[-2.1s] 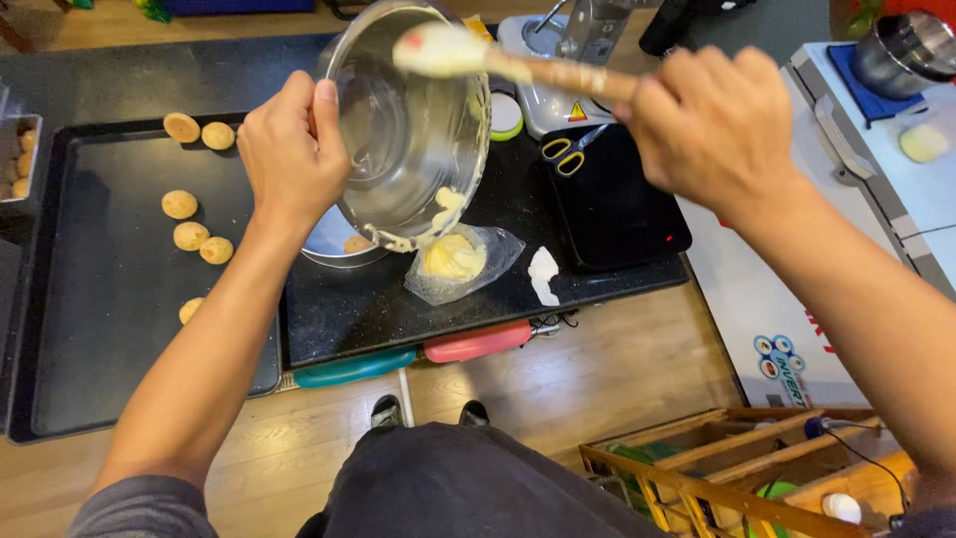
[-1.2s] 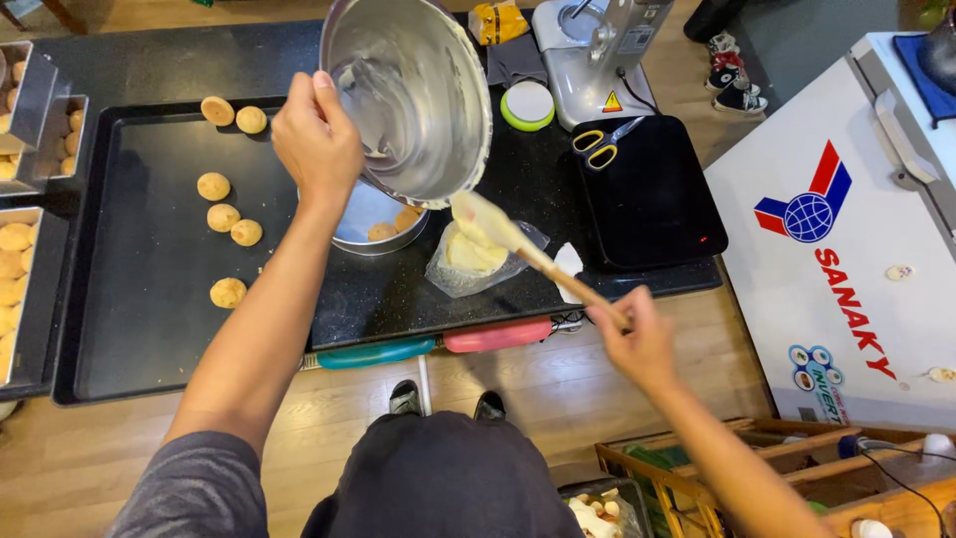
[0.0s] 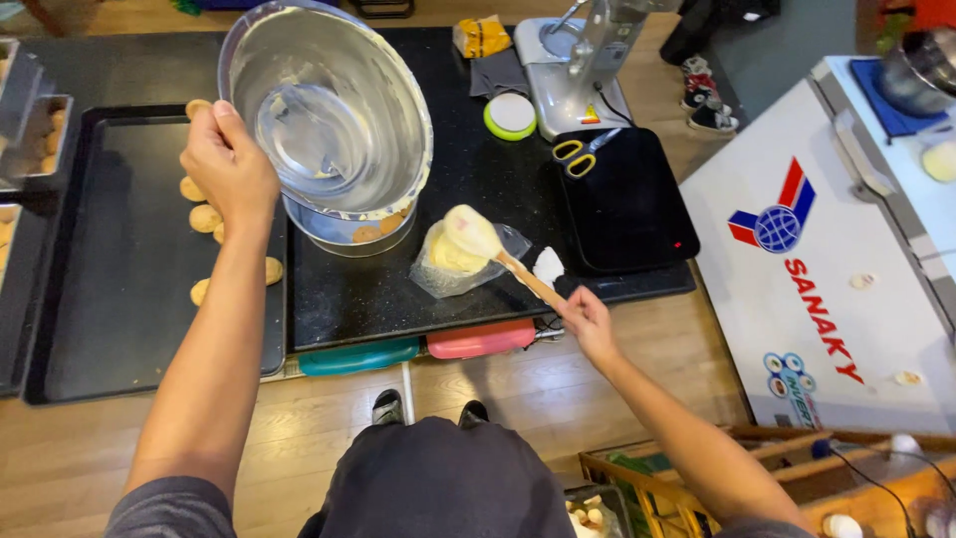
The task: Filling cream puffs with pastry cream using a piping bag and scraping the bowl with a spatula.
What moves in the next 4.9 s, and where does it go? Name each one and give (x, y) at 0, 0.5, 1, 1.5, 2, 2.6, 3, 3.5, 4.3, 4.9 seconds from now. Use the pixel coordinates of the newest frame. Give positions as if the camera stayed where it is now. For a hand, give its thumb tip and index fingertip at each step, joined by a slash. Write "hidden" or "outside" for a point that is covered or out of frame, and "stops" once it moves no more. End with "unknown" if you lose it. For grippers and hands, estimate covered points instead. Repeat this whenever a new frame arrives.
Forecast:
steel mixing bowl: (327, 109) (358, 146) (370, 160) (389, 132) (364, 116) (367, 123) (375, 110) (333, 111) (325, 101) (286, 108)
white spatula with wooden handle: (511, 265) (584, 212) (551, 188) (495, 247) (492, 270) (572, 257) (462, 176) (414, 141) (423, 152) (471, 208)
left hand: (221, 101)/(231, 140) (236, 102)/(240, 139) (257, 87)/(257, 122) (290, 111)/(301, 142) (272, 123)/(287, 150) (268, 122)/(284, 153) (265, 108)/(277, 146) (209, 111)/(231, 149) (210, 105)/(231, 140) (164, 109)/(190, 143)
right hand: (562, 303)/(572, 312) (661, 250)/(672, 254) (630, 220)/(637, 219) (556, 289)/(559, 290) (546, 310)/(557, 308) (637, 302)/(648, 298) (518, 227)/(524, 236) (479, 192)/(491, 188) (499, 199)/(506, 214) (540, 237)/(560, 261)

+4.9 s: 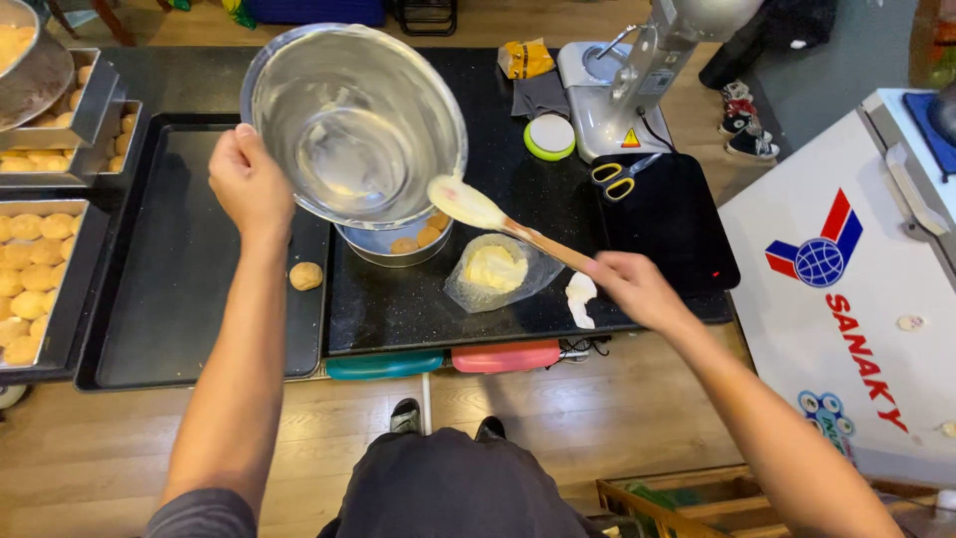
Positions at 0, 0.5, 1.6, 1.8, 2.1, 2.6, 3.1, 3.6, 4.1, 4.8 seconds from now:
steel mixing bowl: (354, 127) (354, 127) (343, 127) (379, 123) (342, 127) (377, 117) (367, 124) (408, 143) (419, 148) (429, 147)
white spatula with wooden handle: (518, 230) (516, 206) (502, 200) (477, 164) (523, 219) (494, 188) (585, 220) (595, 217) (565, 229) (511, 271)
left hand: (247, 123)/(265, 155) (242, 122)/(264, 160) (228, 120)/(245, 161) (268, 122)/(281, 159) (225, 130)/(250, 164) (260, 121)/(277, 161) (254, 117)/(269, 155) (298, 123)/(309, 160) (323, 130)/(324, 167) (363, 136)/(354, 169)
right hand: (586, 264)/(603, 288) (576, 247)/(594, 287) (575, 239)/(579, 258) (547, 218)/(553, 258) (583, 260)/(598, 299) (560, 235)/(582, 279) (661, 274)/(669, 303) (652, 269)/(668, 276) (626, 271)/(646, 275) (607, 308)/(617, 331)

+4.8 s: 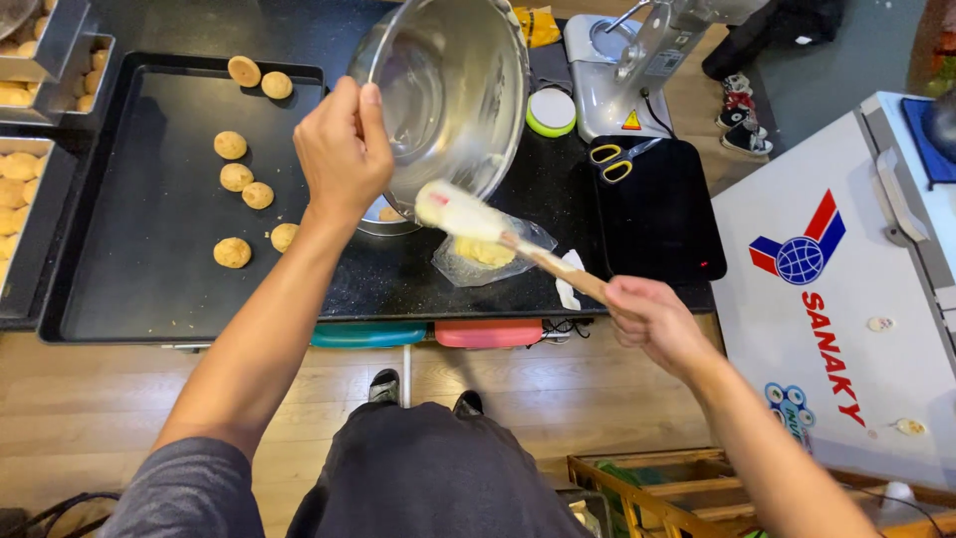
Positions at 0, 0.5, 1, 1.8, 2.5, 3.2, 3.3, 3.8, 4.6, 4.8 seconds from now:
steel mixing bowl: (444, 105) (408, 103) (385, 94) (436, 144) (467, 92) (500, 113) (507, 122) (476, 87) (515, 128) (515, 139)
white spatula with wooden handle: (515, 244) (539, 275) (592, 305) (430, 109) (439, 196) (473, 215) (485, 159) (615, 207) (526, 286) (518, 287)
left hand: (374, 86)/(361, 122) (324, 83)/(321, 122) (282, 71)/(289, 109) (326, 68)/(325, 106) (329, 114)/(349, 144) (370, 118)/(378, 151) (381, 128)/(387, 158) (381, 75)/(389, 106) (458, 113)/(461, 136) (455, 128)/(460, 160)
right hand: (611, 288)/(618, 312) (590, 333)/(610, 344) (671, 354)/(674, 353) (513, 98)/(495, 91) (510, 234)/(522, 251) (549, 253)/(557, 281) (557, 211)/(553, 237) (666, 267)/(647, 288) (559, 339)/(570, 336) (558, 335)/(570, 326)

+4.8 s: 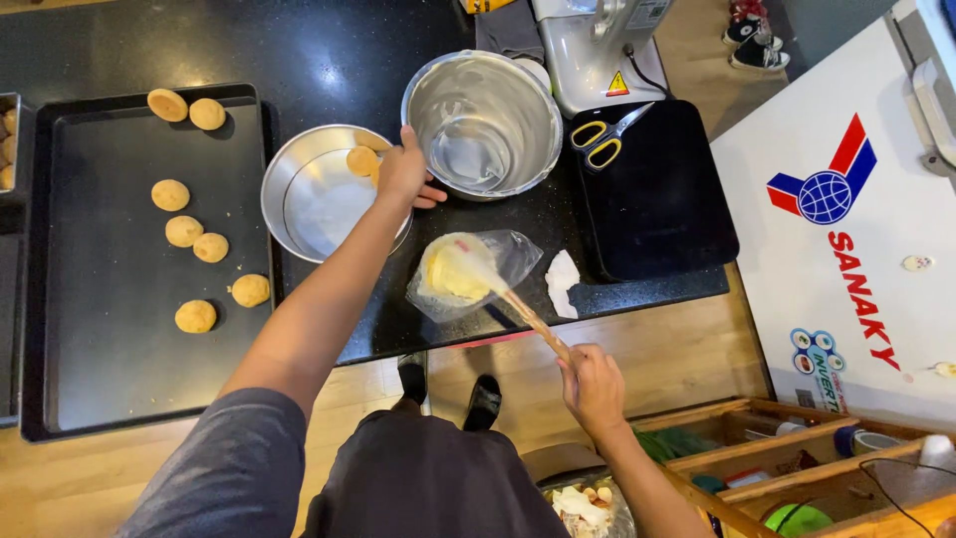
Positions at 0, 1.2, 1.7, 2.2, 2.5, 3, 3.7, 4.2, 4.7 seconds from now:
steel mixing bowl: (481, 126) (469, 147) stops
white spatula with wooden handle: (511, 299) (523, 206) (511, 171) (500, 183) stops
clear piping bag of pastry cream: (463, 272) (463, 272) (463, 272) (463, 285) (456, 289) (426, 209) (436, 77) (412, 7) (452, 112)
left hand: (406, 125)/(423, 157) (369, 305)/(387, 317) (375, 297)/(405, 315) (393, 286)/(422, 301) (391, 291)/(408, 289) (285, 208)/(306, 208) (522, 30)/outside (554, 115)/(514, 56) (552, 76)/(506, 22)
right hand: (560, 359)/(571, 351) (575, 269)/(588, 267) (555, 217)/(584, 201) (535, 266)/(502, 273) (521, 270)/(491, 264) (606, 173)/(555, 175) (468, 70)/(451, 9) (426, 44)/(427, 30) (448, 62)/(432, 66)

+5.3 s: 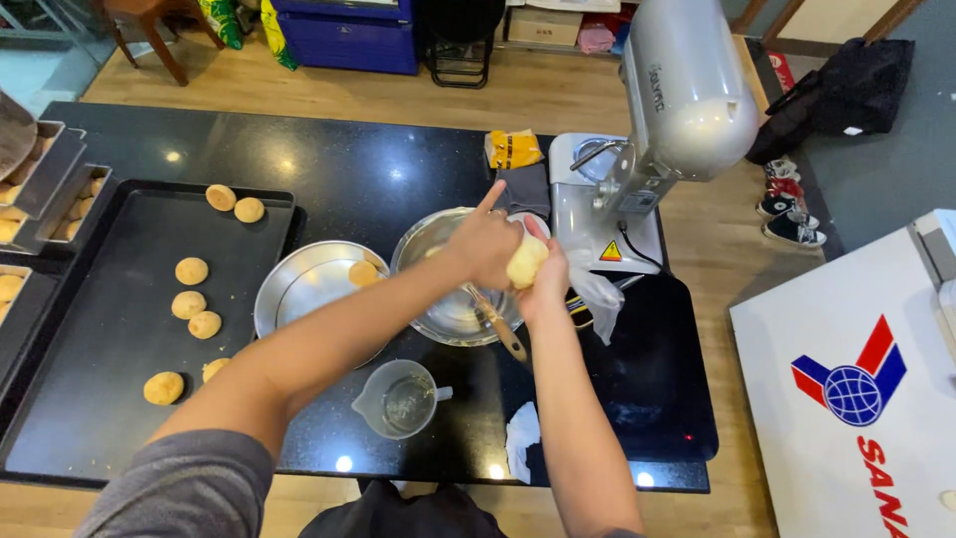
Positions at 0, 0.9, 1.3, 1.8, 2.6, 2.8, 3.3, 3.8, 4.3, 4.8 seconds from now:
clear piping bag of pastry cream: (529, 263) (555, 293) (610, 306) (595, 299) (567, 287) (562, 284) (545, 284) stops
golden cream puff: (163, 389) (163, 389) (163, 389) (210, 349) (287, 271) (424, 251) (442, 250) (445, 261) stops
left hand: (504, 269)/(510, 236) (512, 318)/(532, 296) (219, 295)/(213, 283) (218, 351)/(197, 333) (288, 271)/(281, 264) (405, 254)/(411, 240) (433, 259)/(439, 231) (441, 273)/(445, 244) stops
right hand: (557, 243)/(529, 219) (596, 278)/(576, 251) (659, 311)/(641, 301) unknown

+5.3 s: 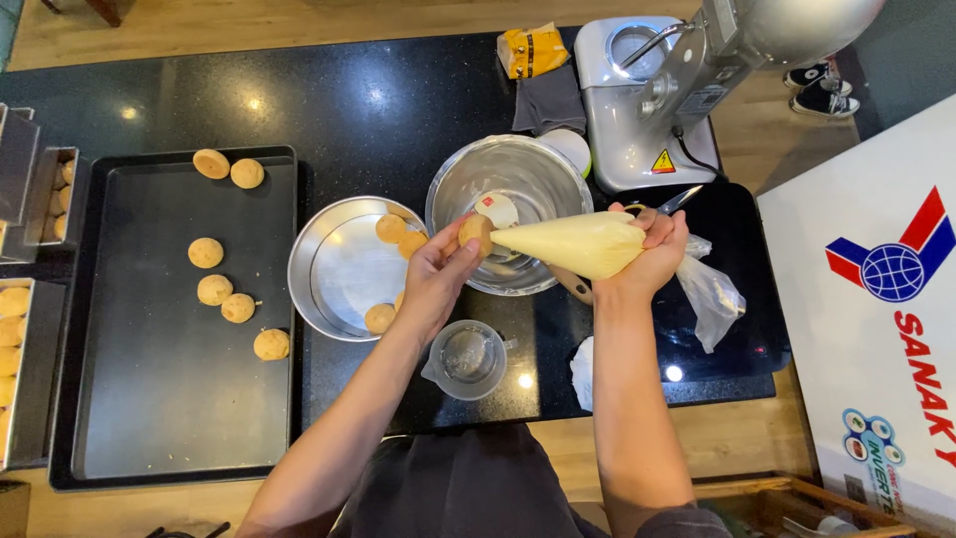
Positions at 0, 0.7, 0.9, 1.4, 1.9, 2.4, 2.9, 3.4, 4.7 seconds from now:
clear piping bag of pastry cream: (586, 244) (579, 255) (581, 257) (580, 255) (577, 257) (597, 268) (600, 273) (599, 298) (598, 296)
golden cream puff: (475, 235) (481, 234) (482, 234) (485, 233) (466, 234) (454, 257) (412, 244) hidden (341, 212)
left hand: (473, 245)/(475, 214) (483, 248)/(477, 212) (487, 248)/(480, 211) (487, 246)/(479, 210) (455, 235)/(463, 219) (460, 269)/(448, 231) (406, 282)/(414, 244) (353, 257)/(340, 215) (429, 179)/(428, 155)
right hand: (683, 215)/(654, 248) (672, 224)/(649, 258) (671, 228)/(649, 261) (670, 234)/(647, 260) (672, 249)/(647, 270) (693, 261)/(668, 285) (690, 267)/(666, 291) (693, 298)/(664, 317) (694, 299)/(665, 319)

